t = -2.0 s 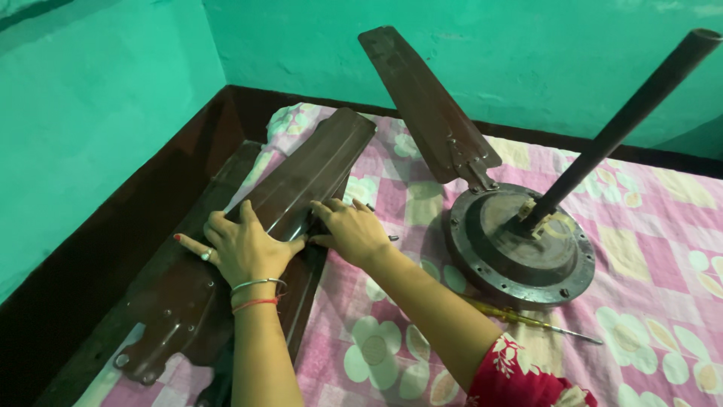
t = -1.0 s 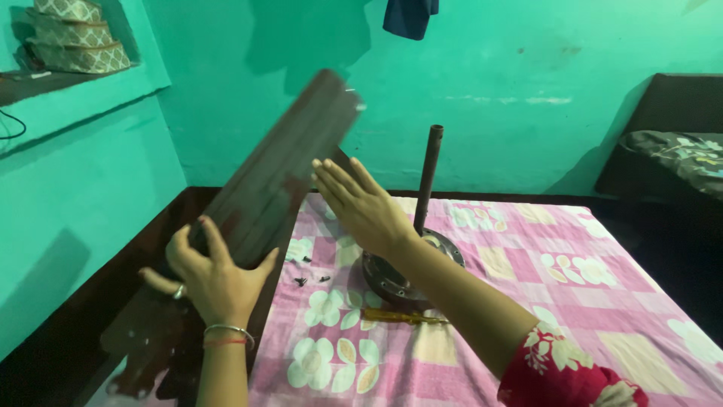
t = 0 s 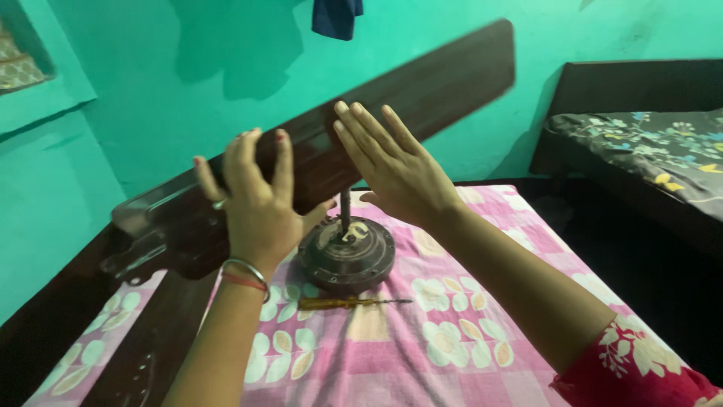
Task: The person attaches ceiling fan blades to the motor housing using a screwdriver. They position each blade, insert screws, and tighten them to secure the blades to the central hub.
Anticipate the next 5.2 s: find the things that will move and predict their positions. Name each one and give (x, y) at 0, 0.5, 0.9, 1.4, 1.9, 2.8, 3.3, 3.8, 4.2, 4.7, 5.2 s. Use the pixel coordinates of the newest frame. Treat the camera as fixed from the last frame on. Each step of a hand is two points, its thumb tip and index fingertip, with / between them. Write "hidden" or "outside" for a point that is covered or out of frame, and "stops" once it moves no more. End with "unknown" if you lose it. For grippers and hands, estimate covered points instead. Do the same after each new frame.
brown metal fan blade: (322, 153) (451, 177) (485, 224) (496, 243) stops
yellow-handled screwdriver: (352, 303) (352, 303) (352, 303) (352, 303) (352, 303) (352, 303) (352, 303) (352, 303) (352, 303) (352, 303) (367, 304)
small dark screw: (263, 279) (263, 279) (263, 279) (263, 279) (263, 279) hidden hidden hidden hidden (399, 240) (383, 236)
left hand: (345, 201)/(281, 130) (451, 216)/(448, 146) (463, 233)/(473, 201) (455, 259)/(456, 235) (453, 261)/(449, 241) (264, 246)/(252, 235) (246, 272)/(240, 262) (260, 275)/(253, 268) (340, 275)/(334, 276) (360, 314)/(357, 315) (363, 317)/(364, 311)
right hand: (363, 196)/(340, 123) (454, 211)/(460, 139) (499, 251)/(496, 190) (515, 265)/(478, 211) (511, 260)/(473, 224) (303, 273)/(296, 265) (269, 300)/(266, 300) (285, 308)/(272, 293) (371, 239)/(370, 231) (405, 243)/(406, 234) (386, 236)/(387, 232)

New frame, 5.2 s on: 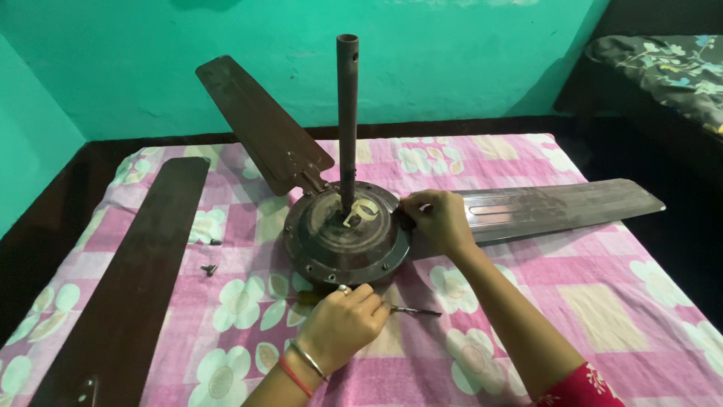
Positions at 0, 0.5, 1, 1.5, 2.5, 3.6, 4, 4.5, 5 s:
yellow-handled screwdriver: (384, 308) (365, 308) (367, 306) (366, 291) (402, 135) (415, 135) (425, 116) (436, 83) hidden
left hand: (376, 316)/(378, 308) (310, 313)/(316, 295) (314, 313)/(312, 297) (330, 284)/(332, 267) (413, 137)/(387, 76) (427, 130)/(417, 66) (429, 126)/(429, 60) (419, 119)/(429, 52) (421, 129)/(443, 62)

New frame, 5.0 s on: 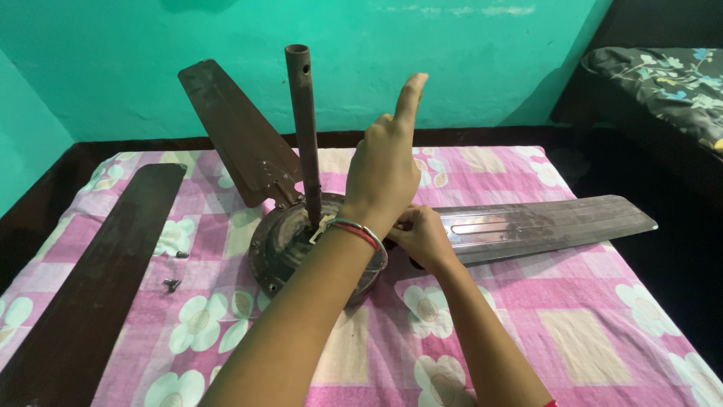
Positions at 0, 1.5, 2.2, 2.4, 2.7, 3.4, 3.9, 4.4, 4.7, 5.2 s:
left hand: (397, 144)/(418, 74) (403, 138)/(400, 71) (410, 133)/(404, 76) (413, 134)/(405, 75) (408, 130)/(401, 76) (407, 126)/(394, 79) (408, 127)/(398, 78) (412, 123)/(407, 72) (412, 128)/(408, 80) (413, 125)/(405, 80)
right hand: (384, 229)/(387, 227) (379, 226)/(378, 218) stops

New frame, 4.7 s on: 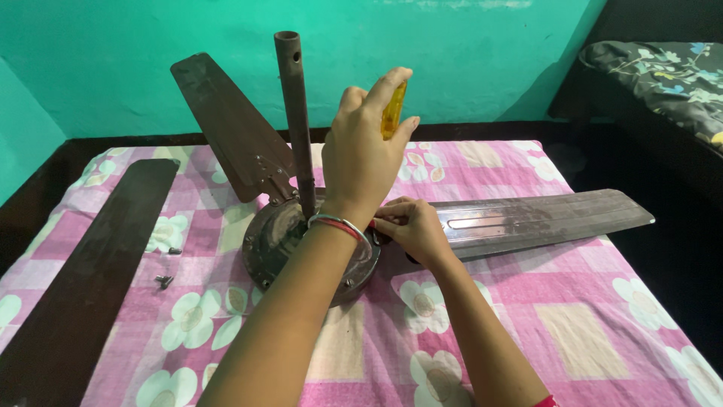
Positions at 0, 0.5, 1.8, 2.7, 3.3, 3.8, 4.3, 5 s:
yellow-handled screwdriver: (390, 127) (391, 119) (380, 121) (382, 113) (375, 124) (394, 119) (404, 117) (398, 116)
left hand: (406, 123)/(401, 74) (407, 119)/(398, 73) (399, 118)/(387, 74) (400, 112)/(391, 66) (396, 110)/(391, 60) (414, 116)/(408, 69) (414, 121)/(409, 75) (411, 123)/(411, 71)
right hand: (376, 222)/(373, 212) (376, 223)/(374, 214) (375, 223)/(376, 216) (376, 223)/(377, 215) (376, 224)/(376, 217) (376, 222)/(374, 214) (375, 224)/(378, 217) (409, 201)/(412, 189)

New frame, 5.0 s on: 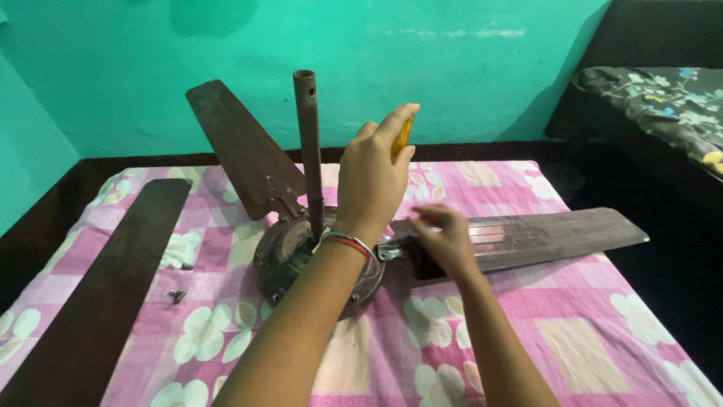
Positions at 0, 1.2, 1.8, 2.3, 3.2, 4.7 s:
brown metal fan blade: (515, 240) (556, 222) (552, 228) stops
yellow-handled screwdriver: (400, 142) (407, 148) (394, 146) (395, 146) (394, 150) (386, 156)
left hand: (412, 149)/(412, 102) (420, 151)/(416, 104) (411, 146)/(405, 99) (407, 144)/(405, 100) (412, 149)/(407, 106) (403, 151)/(391, 105)
right hand: (410, 220)/(413, 208) (493, 244)/(503, 236) stops

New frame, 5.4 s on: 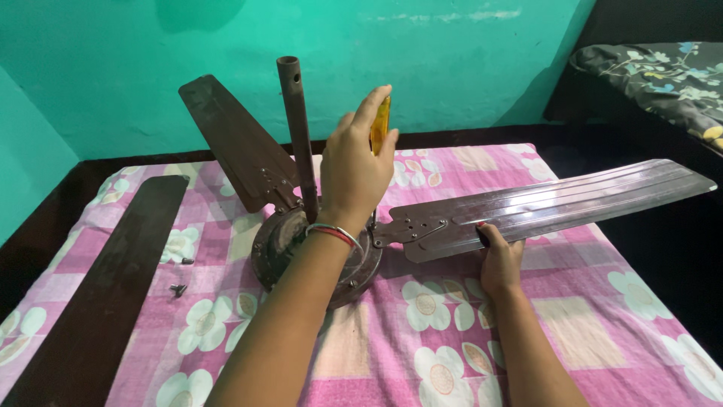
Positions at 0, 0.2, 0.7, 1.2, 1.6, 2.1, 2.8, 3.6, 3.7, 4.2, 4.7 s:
yellow-handled screwdriver: (378, 140) (382, 135) (378, 133) (377, 138) (379, 134) (384, 128) (393, 133) (375, 133) (377, 126) (377, 131) (385, 132)
left hand: (395, 134)/(383, 88) (399, 130)/(391, 81) (392, 129)/(385, 78) (392, 129)/(378, 91) (393, 132)/(382, 87) (394, 131)/(384, 81) (407, 133)/(399, 88) (393, 129)/(379, 87) (391, 130)/(379, 80) (391, 133)/(382, 82) (400, 135)/(391, 83)

